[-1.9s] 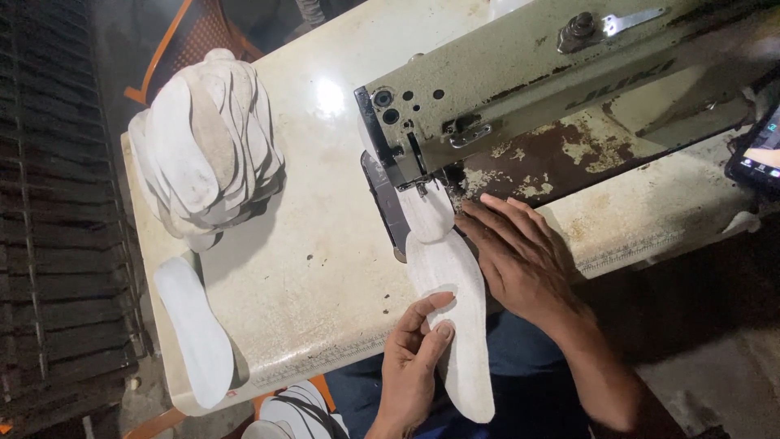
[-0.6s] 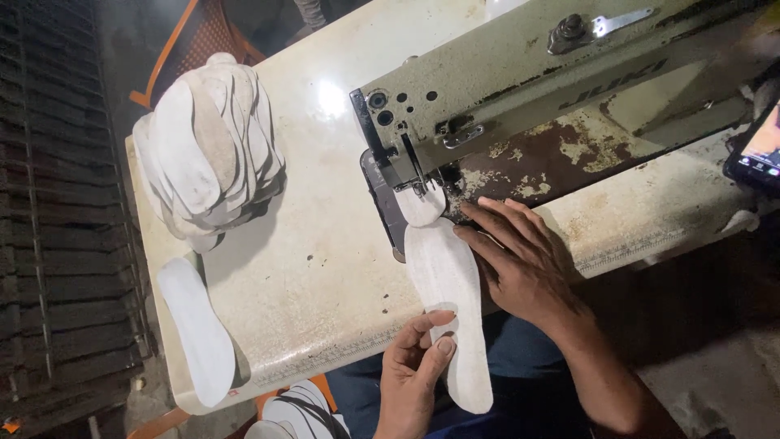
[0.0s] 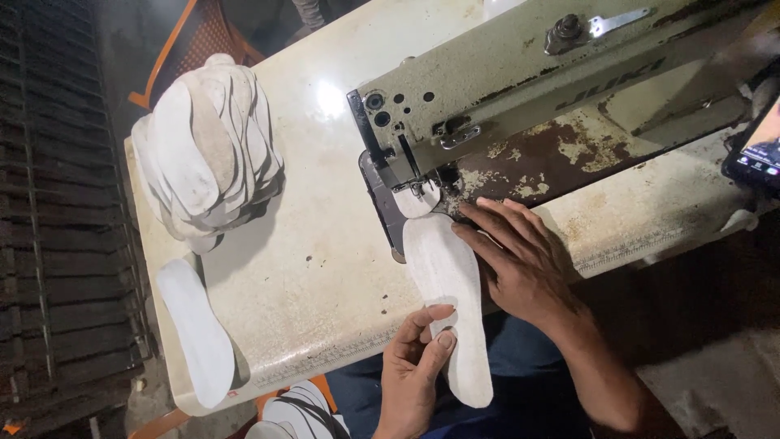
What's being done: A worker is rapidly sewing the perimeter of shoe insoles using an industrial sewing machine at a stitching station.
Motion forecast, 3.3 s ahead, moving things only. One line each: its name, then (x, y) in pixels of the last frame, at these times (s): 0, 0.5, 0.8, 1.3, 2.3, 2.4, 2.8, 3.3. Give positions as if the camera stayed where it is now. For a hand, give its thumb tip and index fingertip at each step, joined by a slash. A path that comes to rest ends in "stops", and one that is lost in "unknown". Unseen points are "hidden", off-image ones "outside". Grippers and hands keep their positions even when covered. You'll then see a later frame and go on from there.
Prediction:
white fabric insole: (416, 198) (416, 198) (416, 198) (416, 198) (416, 198) (416, 198) (380, 62) (262, 78)
white fabric insole: (452, 305) (451, 299) (453, 292) (453, 281) (453, 259) (454, 258) (456, 256) (446, 257)
left hand: (451, 333)/(453, 311) (450, 327)/(454, 305) (451, 319)/(453, 297) (451, 305)/(449, 283) (361, 188)/(355, 183) (358, 160)/(352, 158) (360, 111)/(356, 115) (248, 101)/(244, 92)
right hand: (485, 252)/(454, 227) (492, 247)/(454, 224) (491, 250)/(455, 223) (492, 242)/(456, 222) (478, 251)/(461, 243) (480, 250)/(463, 242) (479, 248)/(458, 240) (475, 251)/(449, 238)

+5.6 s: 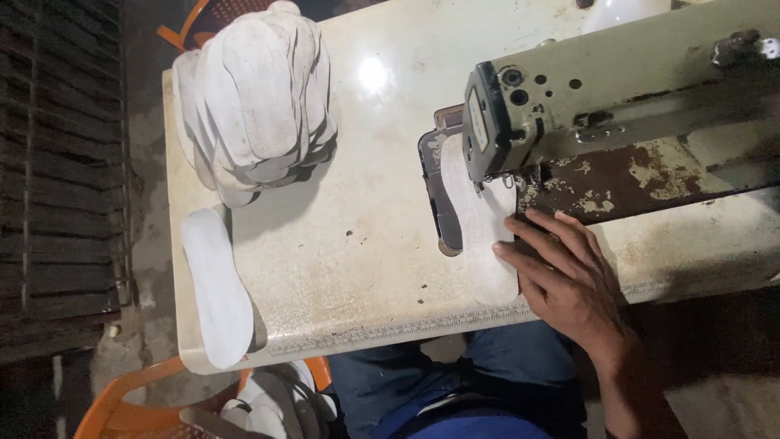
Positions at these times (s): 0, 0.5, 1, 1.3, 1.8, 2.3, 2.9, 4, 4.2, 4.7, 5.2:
white fabric insole: (480, 219) (488, 215) (486, 210) (486, 205) (487, 199) (489, 199) (492, 197) (488, 192) stops
off-white fabric insole: hidden hidden (226, 400) (353, 338) (461, 337) (479, 329) (505, 320) (501, 333) (502, 334) (508, 326) (506, 293)
right hand: (518, 258)/(489, 249) (524, 259)/(503, 250) (524, 259)/(511, 236) (513, 264)/(502, 238) (511, 262)/(504, 250) (516, 255)/(509, 246) (515, 261)/(507, 250) (523, 255)/(508, 240) (523, 265)/(508, 243) (522, 245)/(510, 237) (530, 231)/(499, 212)

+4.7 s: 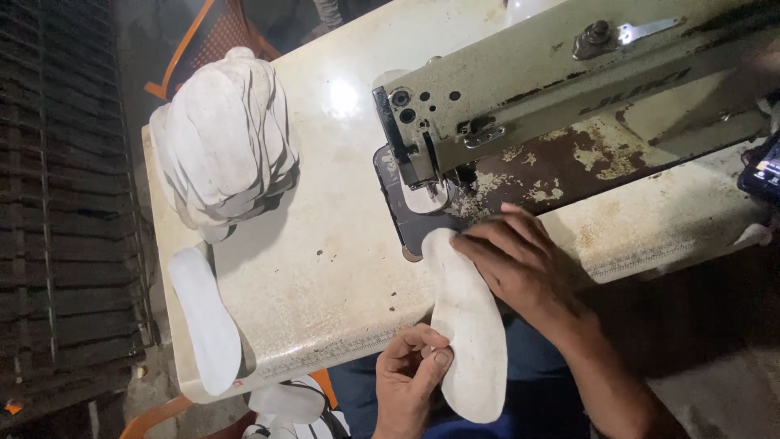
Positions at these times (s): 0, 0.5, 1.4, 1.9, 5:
off-white fabric insole: (466, 323) (464, 291) (457, 273) (451, 265) (414, 191)
left hand: (448, 350)/(443, 348) (446, 322)/(445, 314) (459, 338)/(459, 313) (404, 286)/(409, 266) unknown
right hand: (469, 243)/(453, 237) (482, 228)/(447, 214) (482, 239)/(453, 225) (483, 273)/(466, 271) (676, 193)/(711, 149)

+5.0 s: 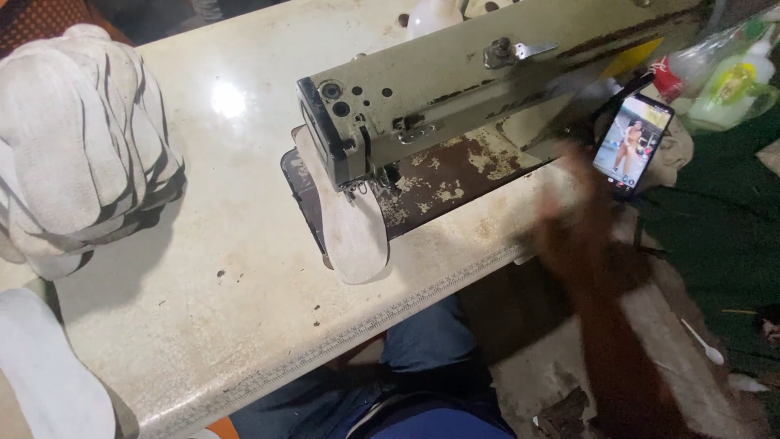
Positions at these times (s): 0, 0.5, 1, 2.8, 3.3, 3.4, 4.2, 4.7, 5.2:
white fabric insole: hidden hidden hidden (336, 345) (386, 327) (389, 325) (398, 320) (390, 301) (390, 279)
right hand: (552, 188)/(572, 152) (417, 227)/(418, 209) (412, 238)/(406, 208) (367, 257)/(364, 225) (387, 267)/(371, 244) (386, 267)/(372, 248) (394, 260)/(384, 247) (397, 251)/(377, 237) (398, 257)/(380, 246)

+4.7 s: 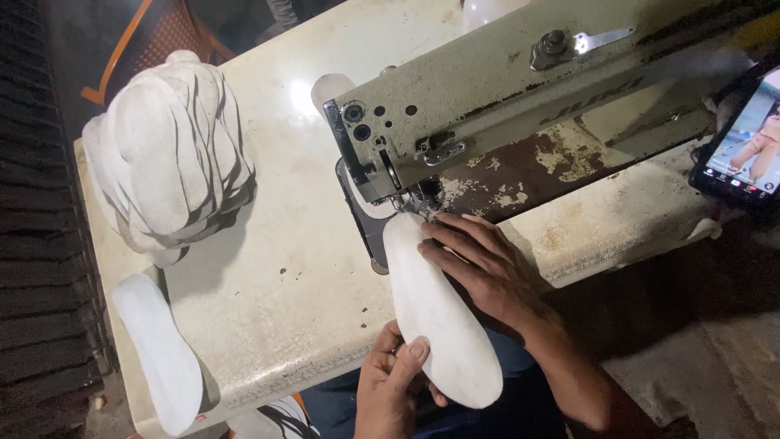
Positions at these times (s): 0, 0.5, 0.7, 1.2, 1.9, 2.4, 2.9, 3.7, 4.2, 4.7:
off-white fabric insole: (334, 98) (334, 98) (334, 98) (321, 78) (296, 95) (163, 156) stops
white fabric insole: (434, 311) (434, 289) (434, 285) (431, 277) (427, 274) (413, 274) (456, 251) (389, 269) (405, 258) (407, 262)
left hand: (423, 340)/(424, 325) (412, 320)/(406, 294) (350, 273)/(342, 257) (330, 170)/(311, 131) (324, 127)/(305, 133) (3, 191)/(11, 207) outside (252, 427)/outside unknown
right hand: (443, 260)/(421, 245) (442, 267)/(422, 255) (441, 268)/(422, 257) (438, 264)/(424, 255) (441, 265)/(427, 254) (438, 269)/(419, 258) (490, 263)/(464, 243) (406, 288)/(392, 259) (426, 287)/(409, 248) (434, 300)/(414, 264)

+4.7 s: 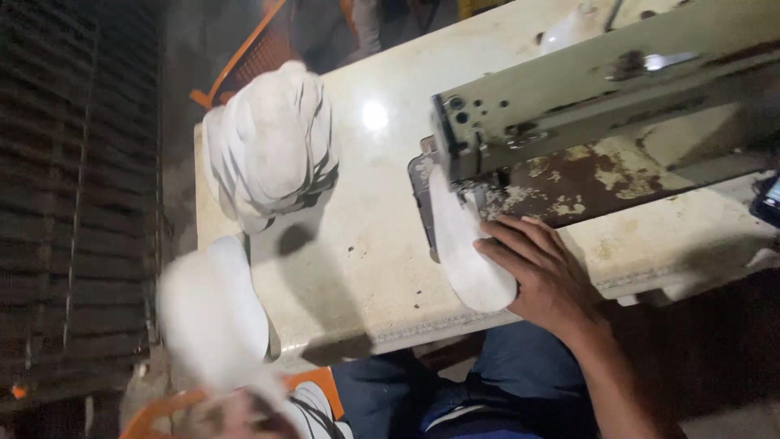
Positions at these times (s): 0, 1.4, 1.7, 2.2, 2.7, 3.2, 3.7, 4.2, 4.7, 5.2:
white fabric insole: (467, 244) (468, 232) (473, 231) (475, 228) (477, 223) (475, 223) (474, 220) (478, 217) (479, 214) (473, 206)
off-white fabric insole: hidden (431, 300) (443, 302) (458, 301) (457, 303) (474, 328) (487, 336) (492, 328) (491, 326) (491, 314)
right hand: (487, 283)/(475, 244) (505, 264)/(487, 243) (507, 260)/(490, 240) (511, 259)/(493, 238) (513, 253)/(500, 236) (513, 252)/(499, 239) (504, 252)/(496, 239) (503, 253)/(497, 237) (504, 249)/(500, 238) (511, 249)/(499, 236)

